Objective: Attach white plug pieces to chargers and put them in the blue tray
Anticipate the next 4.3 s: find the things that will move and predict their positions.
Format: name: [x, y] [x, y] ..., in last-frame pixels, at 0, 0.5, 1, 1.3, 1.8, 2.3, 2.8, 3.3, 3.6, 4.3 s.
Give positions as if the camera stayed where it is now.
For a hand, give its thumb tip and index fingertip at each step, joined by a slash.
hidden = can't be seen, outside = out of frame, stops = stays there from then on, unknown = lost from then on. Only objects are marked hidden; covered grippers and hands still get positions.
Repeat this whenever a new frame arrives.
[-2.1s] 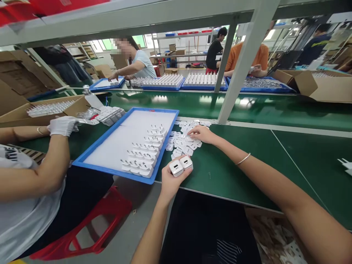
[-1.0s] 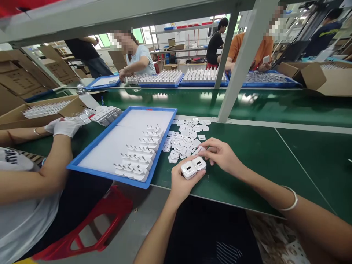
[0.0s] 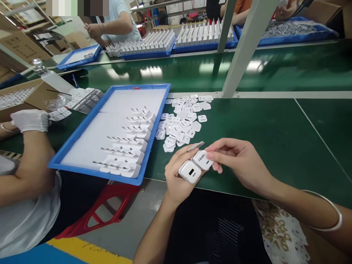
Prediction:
left hand: [210, 169]/[201, 150] [211, 169]/[203, 151] [211, 172]/[204, 152] [211, 171]/[204, 152] [212, 174]/[204, 153] [212, 173]/[204, 153] [210, 173]/[203, 153] [211, 173]/[205, 152] [211, 173]/[205, 152] [211, 177]/[202, 152]
right hand: [205, 158]/[207, 155] [203, 160]/[208, 156] [203, 157]/[214, 153] [203, 159]/[215, 156] [204, 161]/[214, 156] [203, 162]/[214, 157] [204, 161]/[214, 160] [207, 160]/[217, 158] [208, 158]/[217, 158] [205, 149]/[211, 151]

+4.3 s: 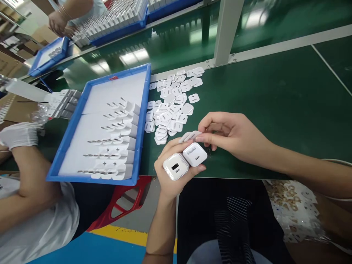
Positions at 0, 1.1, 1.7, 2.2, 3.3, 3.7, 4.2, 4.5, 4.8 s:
white charger: [176, 166] [190, 162] [191, 163] [191, 163] [197, 164] [184, 159] [176, 156] [175, 152] [180, 152]
white charger: [195, 155] [198, 146] [198, 147] [199, 147] [206, 148] [198, 148] [196, 149] [195, 148] [197, 155]
white printed cover plate: [195, 154] [199, 145] [199, 146] [200, 146] [206, 147] [198, 147] [194, 146] stops
white printed cover plate: [191, 136] [190, 164] [192, 164] [192, 164] [199, 165] [184, 158] [175, 154] [172, 148] [179, 147]
white printed cover plate: hidden [193, 136] [194, 135] [194, 135] [201, 137] [193, 132] [190, 133] [190, 132] [193, 136]
left hand: [207, 168]/[191, 142] [205, 155]/[201, 140] [206, 157]/[203, 141] [206, 156]/[204, 140] [207, 155]/[210, 141] [213, 161]/[199, 138] [206, 165]/[191, 138] [200, 157]/[191, 136] [206, 156]/[195, 140]
right hand: [194, 139]/[202, 139] [186, 165]/[217, 169] [186, 168]/[217, 169] [188, 170]/[220, 169] [191, 163]/[231, 151] [193, 148]/[234, 146] [191, 138]/[216, 150] [199, 136]/[200, 140] [208, 156]/[190, 152]

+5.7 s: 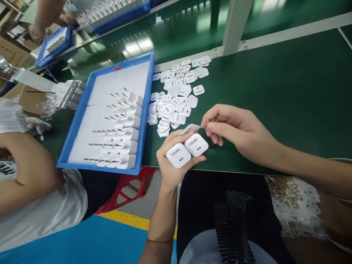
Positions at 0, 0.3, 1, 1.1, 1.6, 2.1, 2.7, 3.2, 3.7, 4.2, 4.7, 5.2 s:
white charger: [178, 155] [179, 156] [181, 166] [184, 164] [188, 169] [172, 133] [133, 84] hidden hidden hidden hidden hidden
white charger: [196, 145] [195, 145] [201, 150] [202, 147] [207, 153] [186, 123] [136, 80] hidden hidden hidden hidden hidden
white charger: hidden hidden hidden hidden hidden hidden hidden hidden outside [291, 99] [194, 146] [193, 147]
white charger: hidden hidden hidden hidden hidden hidden hidden hidden outside [316, 94] [207, 138] [206, 137]
white printed cover plate: [196, 144] [195, 144] [201, 149] [202, 147] [206, 152] [187, 124] hidden hidden hidden hidden hidden hidden
white printed cover plate: [178, 155] [179, 155] [181, 166] [184, 164] [188, 169] [172, 134] hidden hidden hidden hidden hidden hidden
white printed cover plate: [191, 129] [189, 129] [195, 130] [195, 126] [194, 128] hidden hidden hidden hidden hidden [204, 121] [213, 119]
left hand: [209, 159]/[193, 133] [209, 158]/[194, 133] [220, 167]/[199, 134] [223, 166]/[199, 131] [222, 165]/[201, 131] [196, 147]/[166, 118] [171, 141]/[160, 125] [166, 135]/[157, 122] [166, 128]/[153, 114] [199, 146]/[195, 129] [213, 146]/[209, 129] [213, 146]/[204, 127]
right hand: [208, 127]/[206, 133] [194, 141]/[203, 137] [199, 136]/[192, 139] [200, 134]/[192, 137] [202, 132]/[184, 144] [174, 105]/[168, 114] [132, 98]/[128, 79] [109, 68]/[120, 55] outside [293, 114]/[327, 82] [202, 133]/[200, 119] [216, 120]/[224, 125]

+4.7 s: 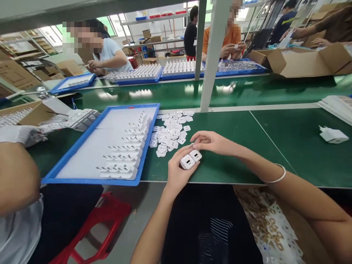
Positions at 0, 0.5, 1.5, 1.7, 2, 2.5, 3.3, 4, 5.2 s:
white printed cover plate: [193, 144] [198, 142] [196, 155] [196, 155] [196, 155] [194, 156] [194, 153] stops
white printed cover plate: hidden hidden [192, 147] [192, 147] [192, 148] [193, 146] [189, 161] stops
right hand: [192, 151]/[191, 144] [199, 143]/[204, 147] [195, 153]/[206, 158] [194, 153]/[207, 158] [194, 153]/[212, 156] [196, 146]/[201, 152] [191, 160]/[197, 165] [191, 165]/[199, 166] [191, 162]/[206, 167]

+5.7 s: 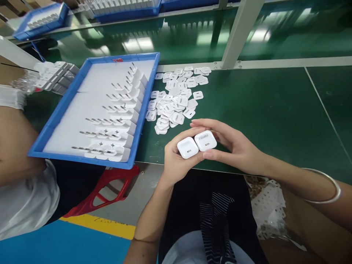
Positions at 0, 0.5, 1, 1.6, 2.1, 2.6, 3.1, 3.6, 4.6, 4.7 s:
white charger: [188, 147] [180, 145] [186, 150] [197, 147] hidden hidden hidden hidden hidden hidden
white charger: [205, 141] [211, 133] [218, 135] [216, 138] [208, 129] [113, 79] hidden hidden hidden hidden
white charger: hidden hidden hidden hidden hidden hidden hidden outside [176, 148] [177, 147]
white charger: hidden hidden hidden hidden hidden hidden hidden outside [192, 144] [192, 143]
white printed cover plate: [205, 141] [210, 133] [218, 135] [216, 138] [198, 128] hidden hidden hidden hidden hidden
white printed cover plate: [188, 147] [180, 145] [186, 149] [198, 148] hidden hidden hidden hidden hidden hidden
left hand: [214, 156]/[206, 131] [207, 153]/[194, 137] [194, 145]/[197, 149] [220, 159]/[200, 128] unknown
right hand: [203, 156]/[192, 122] [207, 144]/[199, 109] [211, 143]/[202, 122] [213, 146]/[209, 118] [198, 134]/[206, 124] [112, 81]/[109, 78] [105, 48]/[113, 44] outside [181, 109]/[179, 97] [180, 110]/[178, 100]

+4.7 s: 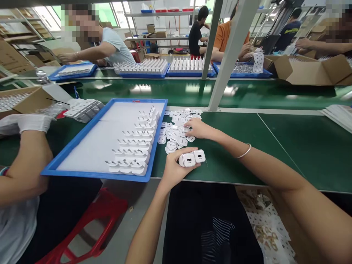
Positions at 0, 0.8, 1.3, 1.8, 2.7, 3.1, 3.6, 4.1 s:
white charger: [188, 160] [188, 158] [194, 165] [196, 166] [198, 169] stops
white charger: [199, 156] [201, 156] [205, 159] [208, 163] stops
white printed cover plate: hidden hidden [214, 142] [207, 152] [210, 159] stops
left hand: [202, 165]/[198, 152] [205, 165]/[199, 151] [208, 167]/[205, 154] [211, 173]/[207, 157] [205, 166]/[207, 154] stops
right hand: [185, 136]/[183, 129] [206, 149]/[192, 145] [216, 143]/[215, 148] [213, 150]/[209, 155] [213, 156]/[217, 164] stops

